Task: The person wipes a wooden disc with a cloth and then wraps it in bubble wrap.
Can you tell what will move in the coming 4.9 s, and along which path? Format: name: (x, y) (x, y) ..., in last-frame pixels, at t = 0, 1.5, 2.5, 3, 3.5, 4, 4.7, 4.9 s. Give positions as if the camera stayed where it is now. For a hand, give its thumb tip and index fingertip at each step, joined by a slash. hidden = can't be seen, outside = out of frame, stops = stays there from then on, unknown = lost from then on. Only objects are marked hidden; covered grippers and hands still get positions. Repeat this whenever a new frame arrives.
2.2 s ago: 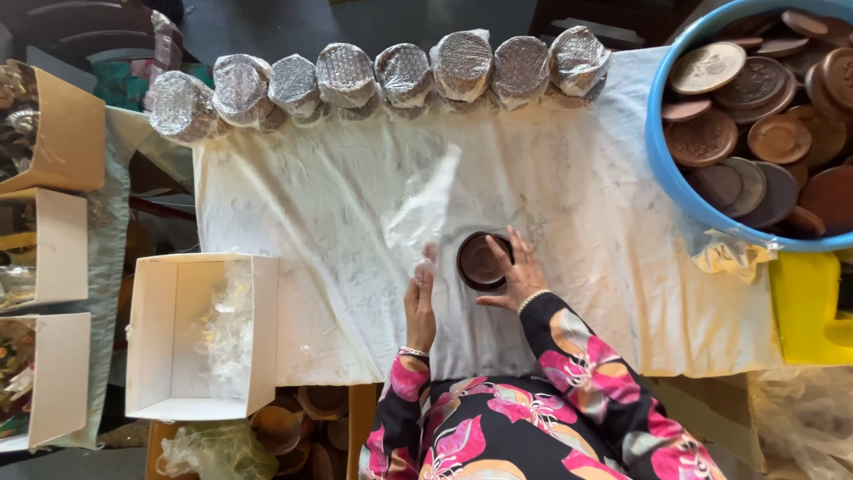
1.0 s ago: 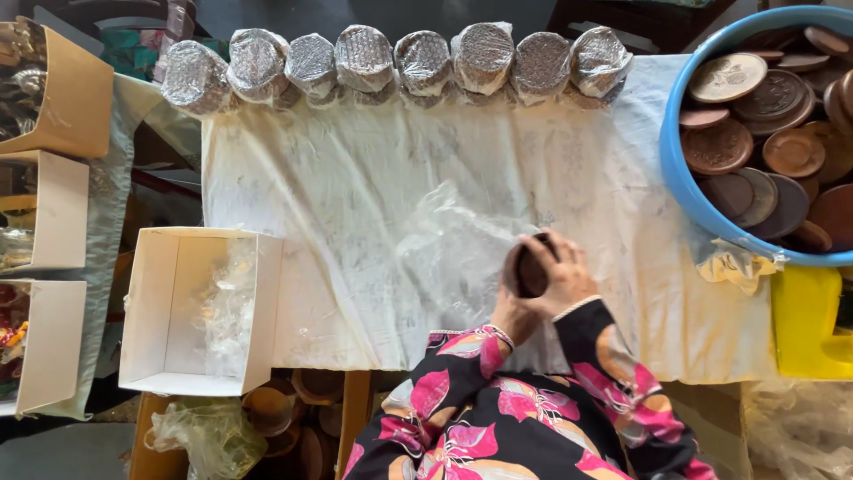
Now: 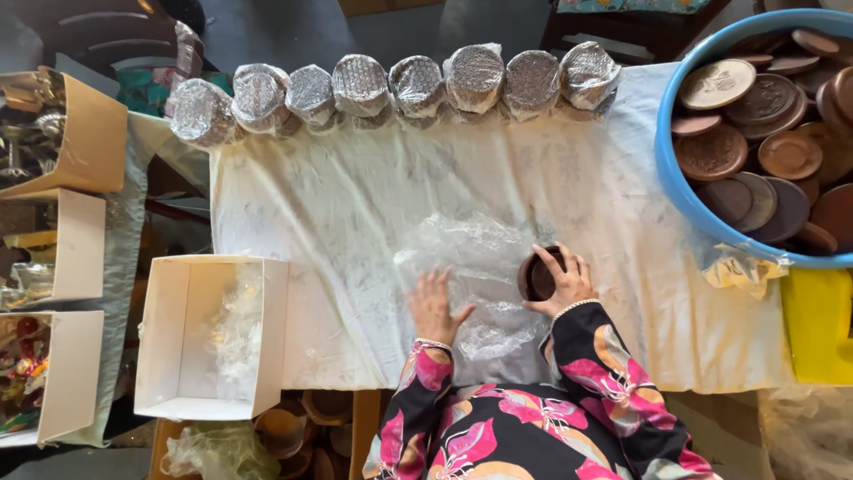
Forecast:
round brown wooden disc: (544, 276) (499, 279) (493, 270) (504, 276) stops
clear bubble wrap sheet: (477, 283) (482, 273) (482, 273) (482, 273) (492, 260) (493, 254) (485, 258) (485, 256)
left hand: (476, 311)/(449, 271) (489, 273)/(485, 271) (479, 261)/(457, 242) (479, 337)/(469, 311) (492, 311)/(493, 303) (477, 297)/(476, 276) (477, 269)/(474, 260) (490, 265)/(478, 243)
right hand: (526, 308)/(534, 247) (541, 264)/(544, 248) (517, 269)/(525, 248) (539, 290)/(541, 274) (500, 325)/(505, 305) (518, 277)/(521, 273) (515, 268)/(522, 264) (516, 267)/(523, 264)

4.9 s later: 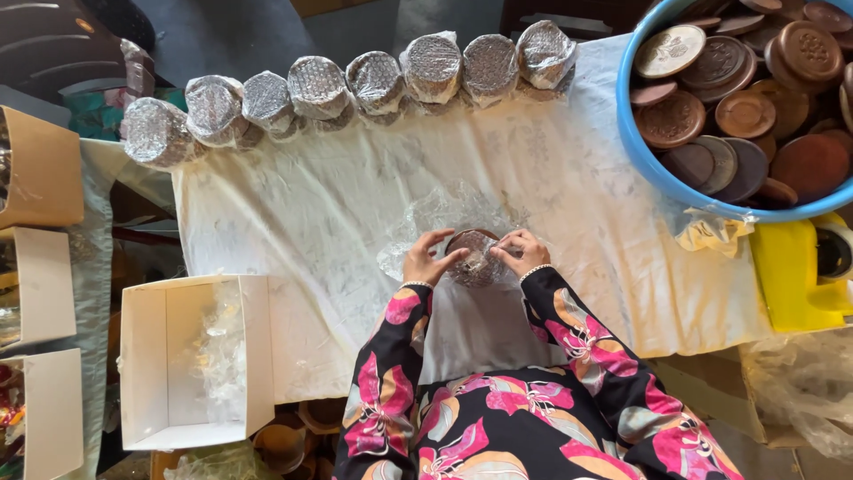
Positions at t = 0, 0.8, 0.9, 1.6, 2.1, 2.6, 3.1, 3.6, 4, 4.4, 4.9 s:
clear bubble wrap sheet: (460, 243) (465, 245) (464, 246) (474, 245) (476, 249) (474, 248) (473, 251) (472, 253) (474, 252) (480, 251) (484, 253)
left hand: (465, 252)/(452, 231) (468, 233)/(462, 228) (469, 236)/(461, 232) (448, 241)/(446, 233) (403, 270)/(395, 259) (472, 236)/(467, 229) (472, 232)/(463, 235) (472, 237)/(465, 240) (472, 235)/(465, 239) (455, 225)/(451, 229) (462, 212)/(453, 189)
right hand: (492, 251)/(499, 247) (497, 247)/(505, 228) (495, 252)/(499, 231) (463, 298)/(473, 249) (461, 302)/(472, 246) (462, 305)/(477, 246) (484, 274)/(480, 244) (512, 254)/(514, 249) (524, 251)/(518, 240) (485, 268)/(485, 246) (486, 269)/(485, 247)

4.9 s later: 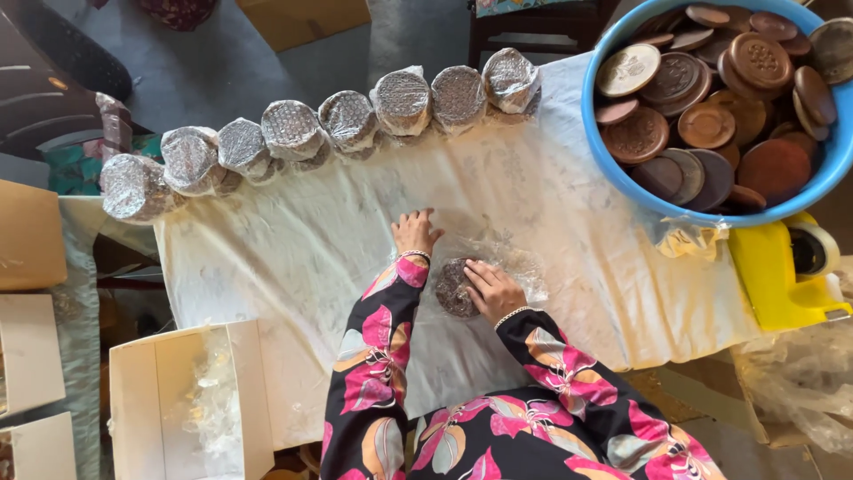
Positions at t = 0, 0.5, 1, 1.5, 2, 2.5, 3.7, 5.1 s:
clear bubble wrap sheet: (467, 272) (458, 281) (455, 288) (449, 288) stops
left hand: (442, 231)/(431, 210) (465, 265)/(462, 264) (464, 283)/(459, 267) (463, 297)/(463, 274) (467, 300)/(465, 289) (390, 294)/(388, 281) (452, 302)/(454, 292) (459, 297)/(458, 289)
right hand: (469, 288)/(466, 267) (468, 287)/(469, 271) (479, 280)/(468, 265) (472, 271)/(465, 264) (479, 298)/(461, 274) stops

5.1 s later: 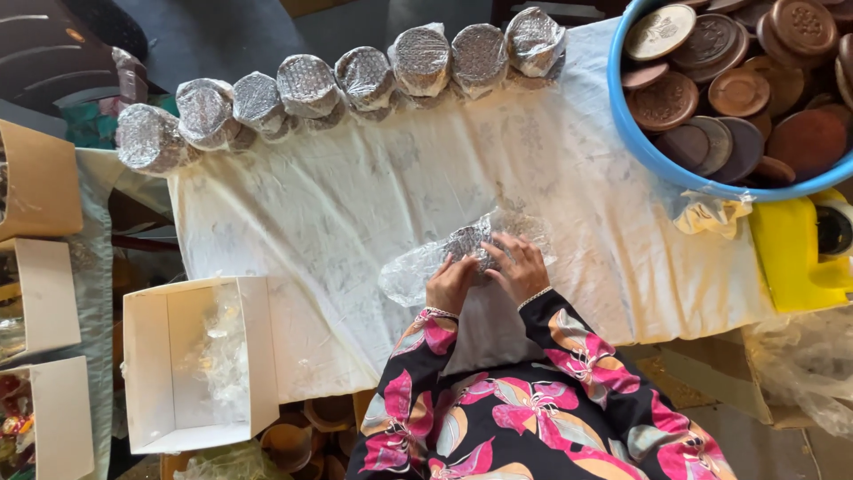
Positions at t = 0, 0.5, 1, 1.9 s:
left hand: (477, 269)/(476, 261) (477, 268)/(475, 261) (479, 278)/(480, 266) (397, 272)/(384, 258)

